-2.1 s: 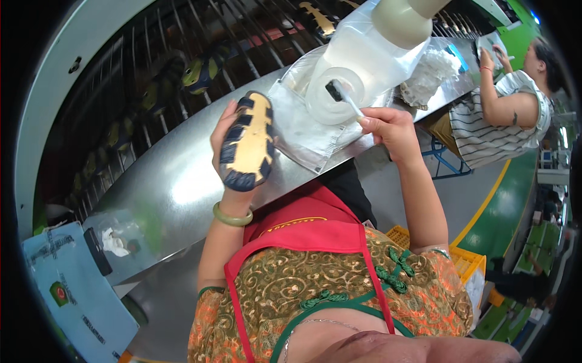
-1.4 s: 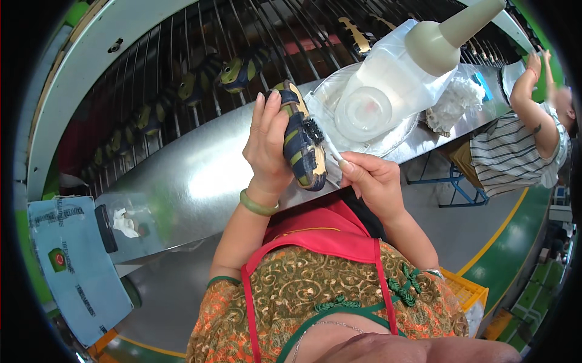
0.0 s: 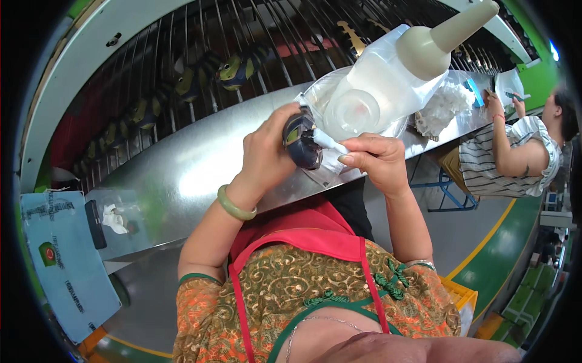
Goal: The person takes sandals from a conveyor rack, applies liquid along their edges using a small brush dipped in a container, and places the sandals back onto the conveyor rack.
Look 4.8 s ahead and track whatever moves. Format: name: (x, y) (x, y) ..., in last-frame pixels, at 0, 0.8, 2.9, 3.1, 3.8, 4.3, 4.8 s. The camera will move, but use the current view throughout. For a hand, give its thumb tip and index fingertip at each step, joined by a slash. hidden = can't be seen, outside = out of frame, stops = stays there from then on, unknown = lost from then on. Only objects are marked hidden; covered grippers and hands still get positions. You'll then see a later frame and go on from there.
small white brush with black bristles: (331, 145) (317, 150) (299, 180) (306, 165) (310, 110) (313, 141) (300, 145)
navy and green sandal with tan underside: (302, 139) (292, 150) (263, 155) (242, 146) (272, 153) (269, 146) (270, 143)
left hand: (303, 137)/(295, 106) (276, 155)/(297, 126) (247, 131)/(273, 131) (215, 141)/(246, 123) (282, 141)/(265, 125) (275, 134)/(264, 116) (276, 137)/(268, 115)
right hand: (342, 161)/(340, 146) (333, 156)/(330, 145) (320, 170)/(316, 160) (328, 166)/(323, 154) (326, 132)/(322, 122) (331, 157)/(327, 147) (322, 158)/(317, 147)

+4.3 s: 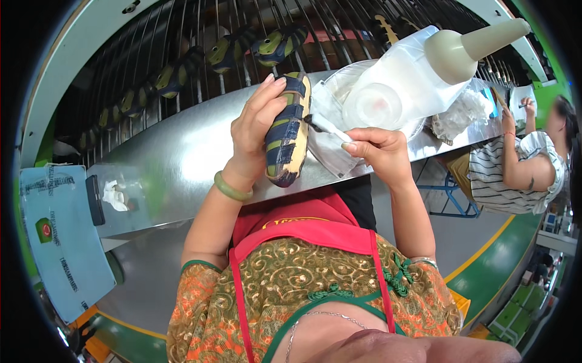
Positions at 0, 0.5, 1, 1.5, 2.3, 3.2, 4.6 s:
small white brush with black bristles: (331, 130) (319, 133) (319, 139) (346, 112) (316, 108) (371, 98) (380, 124)
navy and green sandal with tan underside: (287, 130) (278, 131) (277, 124) (307, 71) (313, 86) (347, 10) (374, 30)
navy and green sandal with tan underside: (280, 44) (280, 44) (280, 44) (280, 44) (280, 44) hidden (220, 89)
left hand: (294, 119)/(286, 98) (294, 122)/(288, 98) (291, 122)/(286, 95) (311, 107)/(301, 74) (303, 118)/(300, 84) (338, 37)/(331, 27) (229, 123)/(229, 77)
right hand: (348, 147)/(345, 137) (340, 147)/(336, 136) (339, 150)/(335, 137) (359, 134)/(357, 124) (341, 127)/(339, 113) (375, 123)/(369, 113) (397, 135)/(391, 137)

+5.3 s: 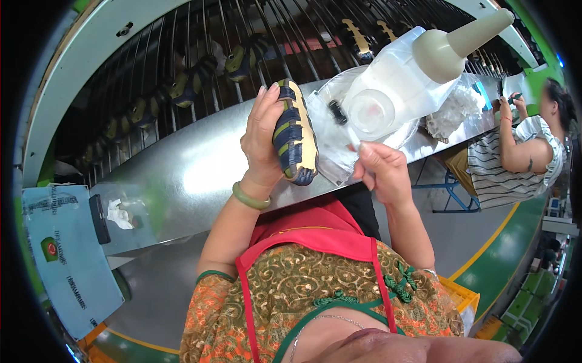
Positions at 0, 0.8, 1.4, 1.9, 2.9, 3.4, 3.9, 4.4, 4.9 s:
small white brush with black bristles: (347, 129) (331, 110) (333, 149) (333, 133) (335, 117) (318, 129) (323, 116) (320, 136) (308, 152)
navy and green sandal with tan underside: (295, 132) (311, 149) (306, 130) (303, 130) (301, 150) (294, 143) (296, 149) (288, 144) (281, 136)
left hand: (302, 121)/(283, 102) (315, 136)/(304, 121) (305, 123)/(297, 101) (303, 143)/(301, 105) (279, 150)/(299, 119) (289, 149)/(279, 108) (285, 150)/(288, 114) (269, 138)/(285, 114) (263, 121)/(274, 103)
right hand: (365, 148)/(353, 148) (345, 131)/(342, 126) (348, 166)/(347, 154) (344, 150)/(343, 136) (344, 145)/(344, 136) (332, 154)/(328, 146) (339, 138)/(340, 126) (334, 156)/(334, 145) (324, 171)/(319, 162)

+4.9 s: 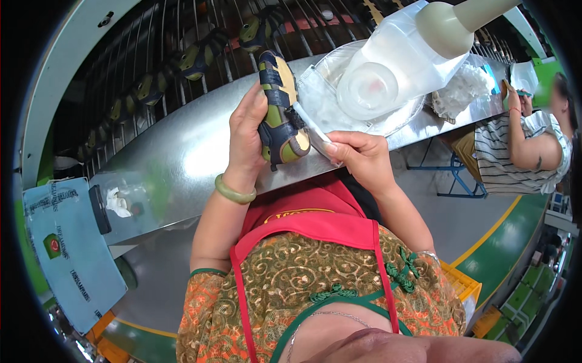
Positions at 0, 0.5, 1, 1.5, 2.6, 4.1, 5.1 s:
small white brush with black bristles: (311, 126) (309, 122) (306, 140) (310, 151) (326, 109) (335, 119) (354, 103)
navy and green sandal with tan underside: (282, 109) (283, 109) (283, 118) (274, 116) (290, 121) (284, 110) (285, 106)
left hand: (263, 94)/(275, 76) (263, 90)/(284, 82) (265, 90)/(293, 92) (250, 91)/(282, 93) (291, 108)/(282, 84) (268, 106)/(275, 80) (262, 111)/(271, 78)
right hand: (328, 146)/(323, 137) (332, 136)/(330, 124) (328, 142)/(327, 132) (333, 145)/(332, 134) (343, 128)/(340, 117) (344, 137)/(340, 126) (360, 128)/(350, 120)

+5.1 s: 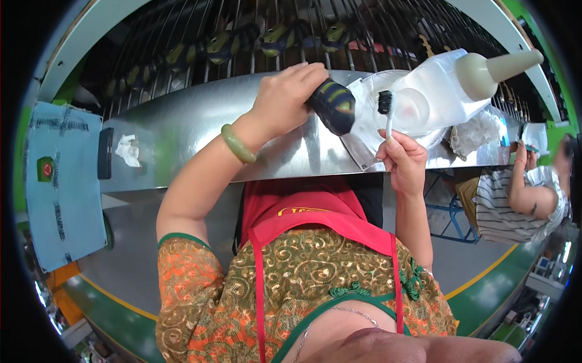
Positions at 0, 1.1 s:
small white brush with black bristles: (388, 118) (356, 145)
navy and green sandal with tan underside: (331, 105) (335, 148)
left hand: (308, 104)/(327, 77) (320, 171)/(344, 136)
right hand: (389, 140)/(381, 132) (372, 165)/(372, 154)

